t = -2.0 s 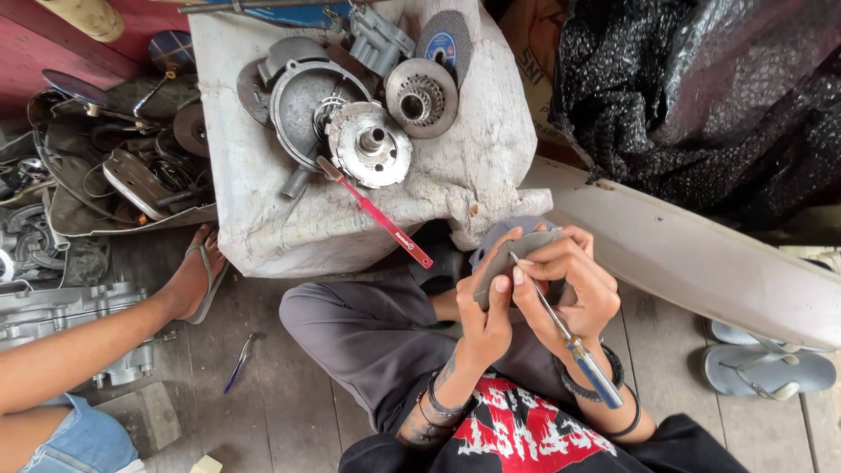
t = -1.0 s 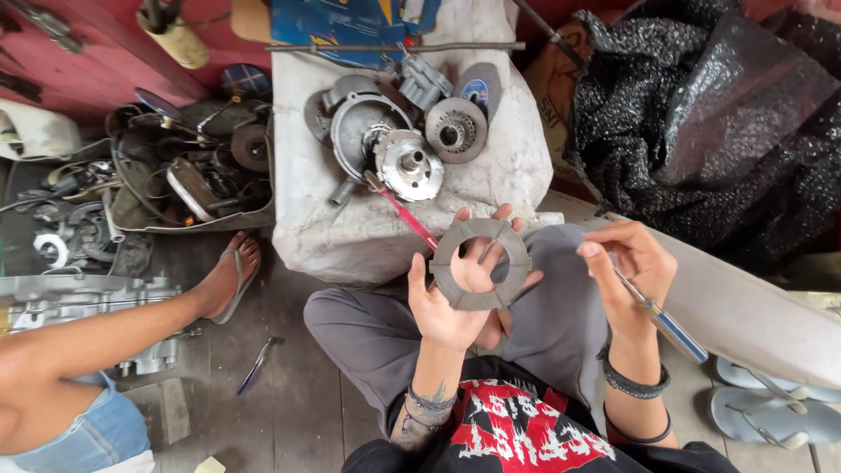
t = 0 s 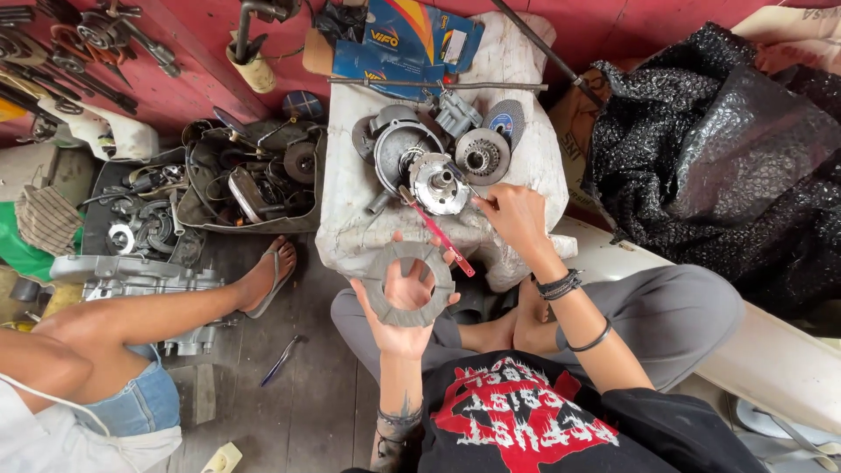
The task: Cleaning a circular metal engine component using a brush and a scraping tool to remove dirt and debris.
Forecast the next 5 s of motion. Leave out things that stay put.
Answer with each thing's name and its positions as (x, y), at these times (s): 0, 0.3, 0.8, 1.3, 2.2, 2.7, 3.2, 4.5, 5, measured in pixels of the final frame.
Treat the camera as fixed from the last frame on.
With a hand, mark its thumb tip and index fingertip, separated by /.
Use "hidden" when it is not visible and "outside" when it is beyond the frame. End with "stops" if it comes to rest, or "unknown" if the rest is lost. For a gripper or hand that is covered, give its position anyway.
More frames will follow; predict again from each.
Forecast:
grey ring-shaped clutch plate: (409, 284) (415, 281) (427, 283) (474, 279) (495, 294) (499, 293) (497, 288) (454, 284) (465, 282)
pink-red toothbrush: (436, 231) (438, 240) (448, 225) (528, 285) (526, 311) (528, 311) (549, 314) (532, 327) (534, 327)
left hand: (347, 274)/(402, 238) (341, 278)/(409, 242) (366, 278)/(424, 247) (429, 303)/(471, 225) (473, 338)/(496, 238) (490, 340)/(497, 238) (477, 339)/(492, 232) (457, 357)/(431, 242) (476, 360)/(444, 242)
right hand: (477, 202)/(495, 210) (457, 221)/(463, 215) (465, 243)/(450, 221) (542, 296)/(525, 291) (527, 316)/(523, 313) (538, 326)/(531, 305) (562, 323)/(555, 299) (543, 343)/(532, 329) (547, 343)/(537, 327)

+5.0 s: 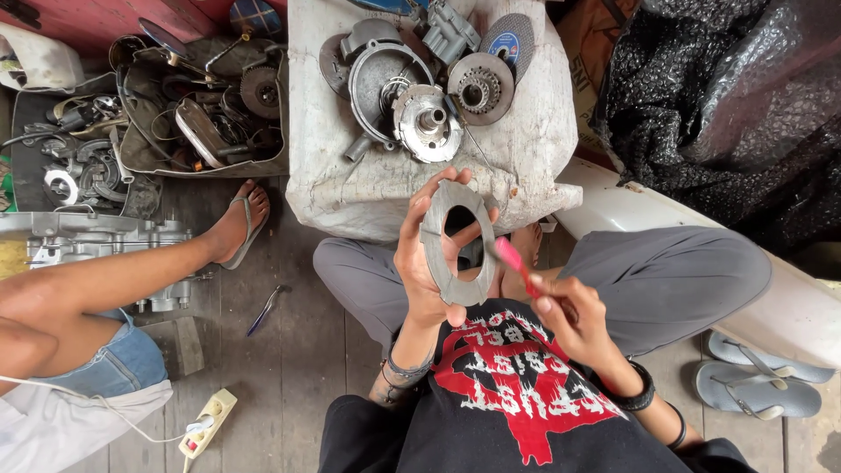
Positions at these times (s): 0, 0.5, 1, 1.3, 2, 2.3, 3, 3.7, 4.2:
grey ring-shaped clutch plate: (459, 243) (464, 238) (468, 235) (483, 246) (457, 249) (441, 245) (463, 260) (453, 264) (458, 275)
pink-red toothbrush: (532, 286) (533, 325) (527, 323) (527, 325) (534, 269) (514, 294) (543, 246) (545, 239) (556, 226)
left hand: (471, 330)/(433, 195) (507, 317)/(441, 202) (506, 314)/(448, 194) (513, 322)/(468, 201) (440, 335)/(429, 196) (376, 293)/(436, 190) (414, 270)/(475, 203) (401, 275)/(469, 208) (394, 282)/(477, 219)
right hand: (540, 297)/(531, 281) (543, 328)/(526, 317) (536, 327)/(520, 315) (533, 327)/(521, 316) (537, 276)/(529, 261) (523, 297)/(509, 291) (546, 245)/(549, 235) (537, 244)/(550, 231) (545, 230)/(556, 225)

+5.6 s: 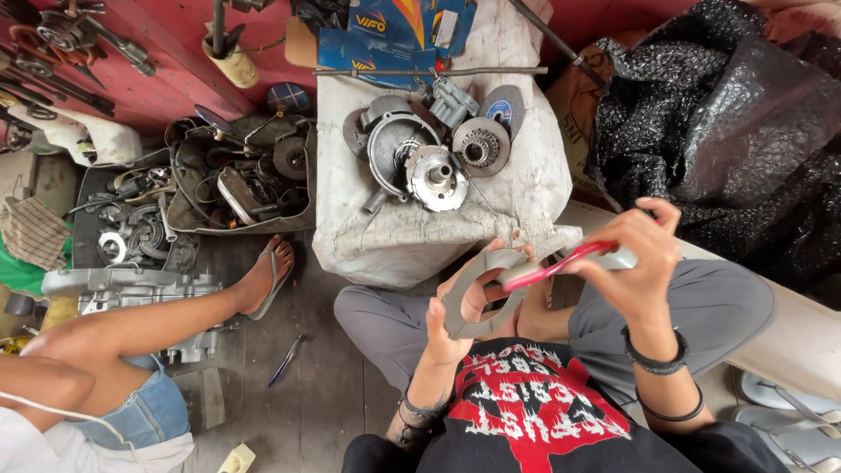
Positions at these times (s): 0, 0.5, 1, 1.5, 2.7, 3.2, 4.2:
grey ring-shaped clutch plate: (485, 293) (489, 298) (499, 305) (509, 314) (487, 298) (485, 293) (477, 300)
pink-red toothbrush: (565, 263) (587, 250) (587, 251) (585, 254) (630, 208) (518, 314) (520, 294)
left hand: (427, 297)/(507, 241) (440, 298)/(505, 259) (464, 302)/(529, 269) (488, 310)/(542, 294) (442, 308)/(504, 245) (441, 340)/(477, 230) (437, 347)/(481, 235)
right hand: (553, 270)/(582, 245) (567, 257)/(599, 244) (559, 258)/(599, 239) (557, 258)/(600, 238) (621, 207)/(626, 197) (517, 316)/(518, 318) (521, 300)/(523, 300)

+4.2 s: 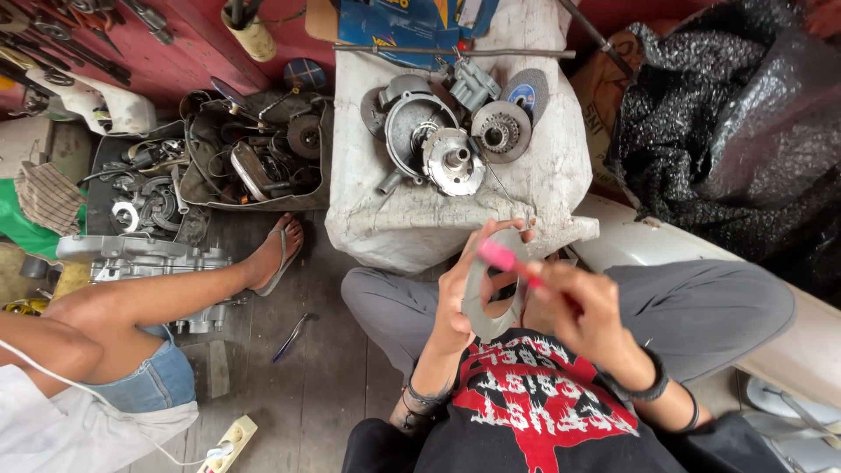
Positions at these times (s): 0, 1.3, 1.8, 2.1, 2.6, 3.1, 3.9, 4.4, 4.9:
grey ring-shaped clutch plate: (495, 284) (492, 277) (500, 282) (494, 279) (494, 278) (481, 275) (488, 276) (477, 268) (436, 243)
pink-red toothbrush: (536, 281) (529, 293) (541, 272) (535, 273) (532, 298) (525, 300) (527, 279) (522, 284) (526, 298)
left hand: (453, 329)/(502, 218) (461, 327)/(492, 211) (469, 345)/(503, 217) (478, 340)/(495, 210) (467, 336)/(493, 212) (451, 325)/(478, 207) (458, 322)/(486, 213) (442, 306)/(470, 198) (419, 300)/(407, 188)
right hand: (537, 287)/(539, 288) (534, 299)/(536, 299) (545, 279)/(540, 272) (536, 282)/(531, 271) (530, 306)/(528, 300) (527, 303)/(521, 297) (532, 287)/(524, 273) (530, 292)/(520, 282) (533, 306)/(525, 301)

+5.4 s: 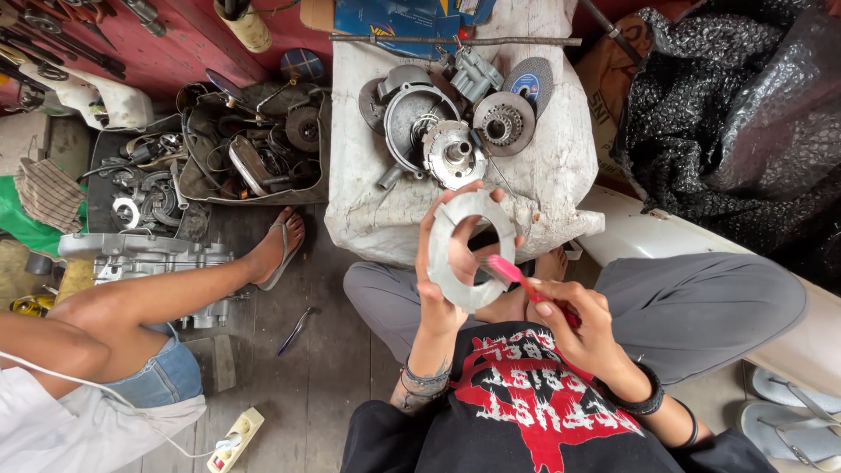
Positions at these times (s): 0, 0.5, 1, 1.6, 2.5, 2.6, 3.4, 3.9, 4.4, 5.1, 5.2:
grey ring-shaped clutch plate: (470, 251) (451, 242) (451, 242) (443, 250) (437, 247) (437, 249) (440, 233) (453, 244) (472, 257) (488, 267) (489, 267)
pink-red toothbrush: (535, 293) (529, 305) (520, 298) (509, 295) (510, 305) (506, 292) (503, 287) (544, 255) (564, 240) (607, 206) (571, 227)
left hand: (424, 291)/(456, 188) (401, 272)/(434, 179) (402, 271)/(430, 182) (443, 299)/(420, 199) (475, 296)/(417, 213) (463, 294)/(412, 211) (378, 256)/(423, 181) (407, 250)/(447, 202) (422, 275)/(480, 215) (456, 268)/(496, 238) (443, 268)/(502, 250)
right hand: (538, 299)/(531, 289) (534, 311)/(521, 288) (526, 304)/(510, 284) (521, 311)/(512, 298) (530, 321)/(518, 295) (523, 307)/(513, 284) (517, 293)/(503, 280) (528, 259)/(534, 248) (533, 228)/(556, 242) (584, 178)/(598, 203) (536, 204)/(572, 227)

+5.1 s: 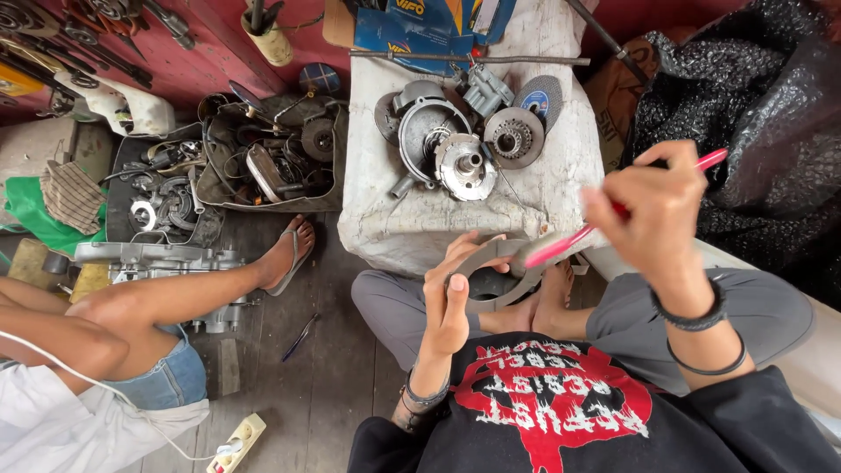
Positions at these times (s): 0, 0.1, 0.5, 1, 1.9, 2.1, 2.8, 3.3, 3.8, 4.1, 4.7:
grey ring-shaped clutch plate: (497, 273) (498, 273) (424, 266) (415, 272) (440, 263) (481, 272) (514, 303) stops
pink-red toothbrush: (615, 214) (580, 234) (532, 125) (456, 185) (465, 183) stops
blue-handled screwdriver: (499, 172) (499, 172) (499, 172) (535, 171) (616, 168) (632, 284) (606, 333) (612, 321) (629, 313) stops
left hand: (465, 273)/(505, 245) (452, 272)/(510, 257) (375, 274)/(415, 259) (366, 277)/(405, 278) (392, 275)/(448, 212) (428, 304)/(472, 206) (515, 362)/(513, 254) (510, 359)/(515, 251) (493, 350)/(510, 243) (497, 352)/(507, 243) (500, 356)/(511, 250)
right hand: (592, 188)/(606, 212) (544, 213)/(580, 236) (543, 123)/(527, 136) (464, 179)/(464, 159) (576, 199)/(584, 200) (576, 258)/(583, 256) (538, 284)/(547, 283) (549, 273)/(550, 274) (554, 275)/(551, 270) (551, 268)/(546, 271) (549, 271)/(547, 279)

